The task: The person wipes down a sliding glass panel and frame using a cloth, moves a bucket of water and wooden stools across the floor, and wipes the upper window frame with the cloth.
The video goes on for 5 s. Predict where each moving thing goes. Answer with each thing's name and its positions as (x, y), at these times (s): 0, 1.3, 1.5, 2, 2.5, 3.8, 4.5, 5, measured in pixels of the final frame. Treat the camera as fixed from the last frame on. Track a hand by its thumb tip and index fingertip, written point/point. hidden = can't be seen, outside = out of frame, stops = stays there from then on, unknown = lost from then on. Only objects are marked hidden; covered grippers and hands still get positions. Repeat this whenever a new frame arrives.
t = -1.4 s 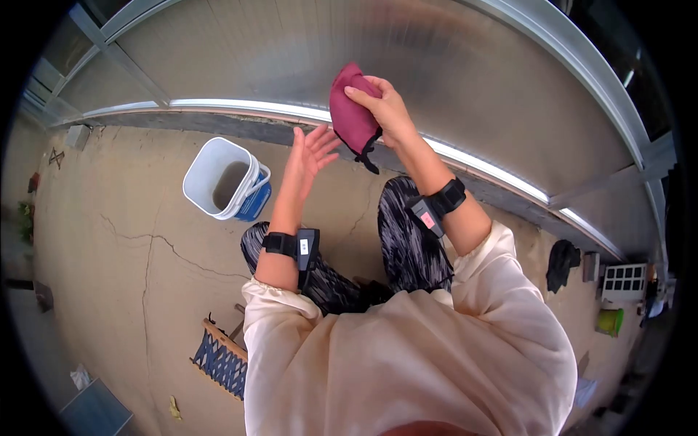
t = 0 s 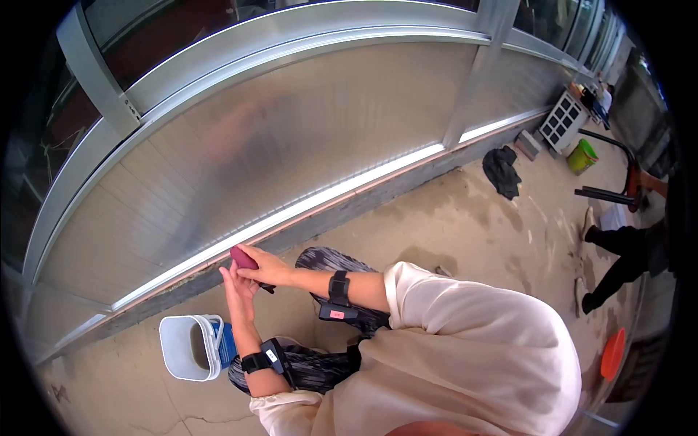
maroon cloth with black trim: (245, 262) (207, 227) (189, 219) (147, 214) (172, 242) hidden (258, 220) (291, 197)
left hand: (219, 267)/(236, 255) (191, 278)/(190, 269) (191, 280)/(191, 272) (199, 279)/(198, 271) (193, 277)/(190, 269) (193, 280)/(188, 276) (201, 260)/(196, 257) (202, 261)/(196, 257)
right hand: (239, 273)/(239, 242) (220, 232)/(202, 234) (204, 222)/(186, 227) (159, 222)/(140, 224) (184, 242)/(166, 245) (204, 159)/(178, 151) (271, 224)/(253, 222) (304, 204)/(292, 193)

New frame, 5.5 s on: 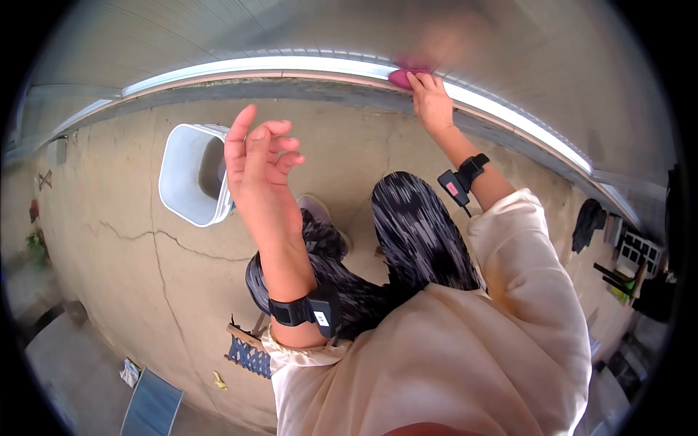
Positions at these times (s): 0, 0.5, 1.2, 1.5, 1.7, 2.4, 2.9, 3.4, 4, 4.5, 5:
maroon cloth with black trim: (408, 78) (259, 68) (494, 116) (538, 170) (490, 160) (287, 161) (336, 168) (331, 180) (314, 181) (294, 178) (304, 175)
left hand: (259, 130)/(253, 113) (245, 134)/(244, 117) (277, 121)/(268, 100) (295, 119)/(283, 98) (323, 130)/(316, 107) (256, 143)/(259, 135) (312, 180)/(296, 148) (319, 174)/(308, 150) (291, 176)/(291, 158) (275, 174)/(272, 159) (281, 172)/(269, 153)
right hand: (416, 93)/(408, 76) (265, 81)/(260, 74) (502, 137)/(496, 115) (540, 166)/(535, 160) (510, 159)/(496, 151) (357, 136)/(345, 130) (364, 157)/(357, 122) (373, 145)/(372, 113) (364, 154)/(361, 145) (374, 134)/(370, 130) (363, 157)/(365, 152)

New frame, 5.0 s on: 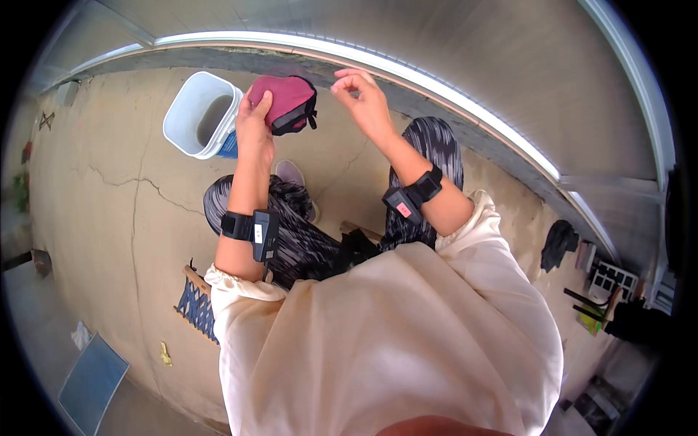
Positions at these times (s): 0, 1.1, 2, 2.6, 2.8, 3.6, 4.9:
maroon cloth with black trim: (285, 102) (263, 109) (279, 160) (307, 204) (295, 181) (163, 338) (264, 428)
wooden folding stool with gray woven seat: (358, 231) (358, 231) (362, 233) (374, 281) (369, 259) (301, 253) (334, 269)
left hand: (268, 92)/(262, 83) (267, 104)/(259, 95) (302, 168)/(302, 165) (330, 196)/(329, 194) (306, 184)/(304, 178) (157, 329)/(161, 341) (263, 434)/(257, 434)
right hand: (333, 92)/(336, 91) (362, 247)/(353, 245) (324, 204)/(327, 200) (384, 270)/(375, 258) (376, 237)/(373, 231) (313, 209)/(316, 209) (363, 253)/(363, 241)

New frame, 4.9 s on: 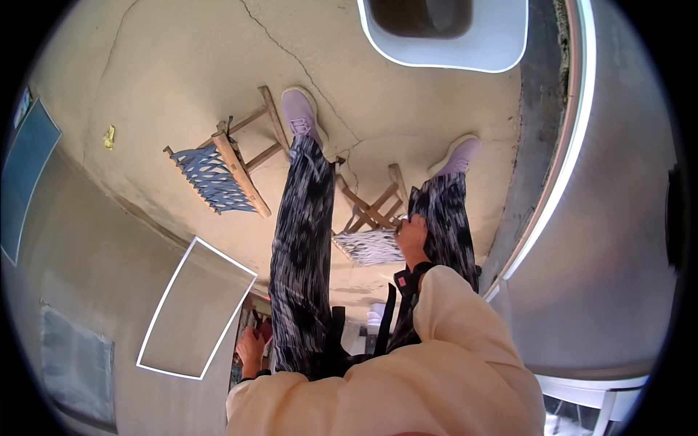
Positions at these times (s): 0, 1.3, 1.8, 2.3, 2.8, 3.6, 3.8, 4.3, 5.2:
maroon cloth with black trim: (260, 329) (232, 350) (214, 349) (136, 281) (104, 281) (89, 267) (89, 267) hidden hidden
white and blue plastic bucket: (442, 24) (436, 26) (427, 22) (440, 27) (453, 14) (443, 23) outside hidden hidden
wooden folding stool with gray woven seat: (371, 227) (396, 248) stops
left hand: (260, 335)/(254, 333) (230, 354)/(221, 350) (210, 354)/(203, 354) (136, 282)/(130, 282) (103, 286)/(97, 280) (93, 268)/(87, 271) (90, 269)/(85, 269) unknown
right hand: (397, 234)/(404, 224) (501, 79)/(446, 59) (561, 83)/(515, 73) (370, 4)/(377, 24) outside outside/(433, 7) outside unknown

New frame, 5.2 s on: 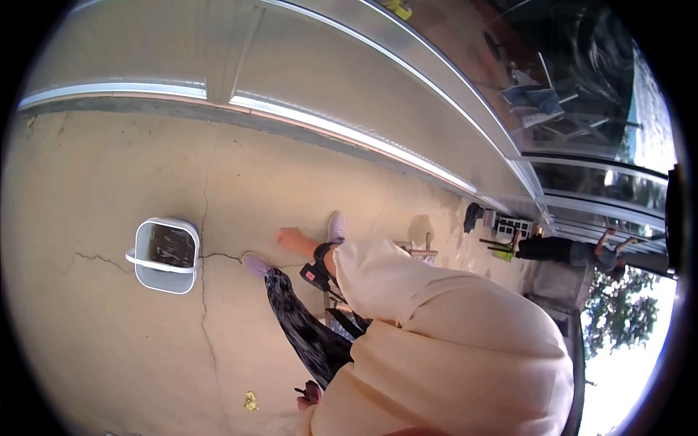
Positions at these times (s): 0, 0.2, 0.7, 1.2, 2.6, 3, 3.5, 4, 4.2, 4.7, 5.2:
maroon cloth with black trim: hidden (284, 394) (323, 262) (406, 219) (421, 226) (406, 220) (445, 218) (449, 236) (432, 227) (418, 219) (398, 224)
wooden folding stool with gray woven seat: (421, 254) (421, 254) (421, 254) (421, 254) (428, 258) (445, 254) (452, 284) (413, 304) (390, 298) (378, 290) (393, 291)
right hand: (279, 243)/(278, 243) (348, 232)/(346, 233) (427, 261)/(422, 265) (404, 306)/(401, 304) (407, 269)/(405, 270) (434, 269)/(435, 269) (429, 303)/(430, 297) (387, 316)/(385, 315) (365, 304)/(363, 303) (353, 288)/(353, 288) (366, 291)/(365, 287)

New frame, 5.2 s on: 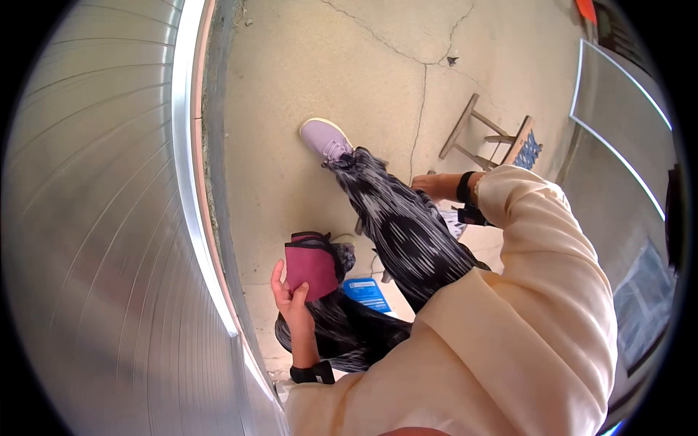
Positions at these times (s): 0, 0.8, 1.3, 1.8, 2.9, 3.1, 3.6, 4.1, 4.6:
maroon cloth with black trim: (312, 266) (307, 344) (412, 411) hidden hidden hidden hidden hidden hidden
wooden folding stool with gray woven seat: (438, 218) (425, 323) stops
left hand: (304, 283)/(281, 261) (310, 353)/(278, 356) outside/(357, 431) (344, 402)/(324, 413) (353, 414)/(343, 424) (347, 408)/(339, 417) (328, 410)/(321, 418) (327, 407)/(321, 418) unknown
right hand: (422, 210)/(416, 201) (436, 189)/(429, 181) (437, 408)/(402, 415) unknown

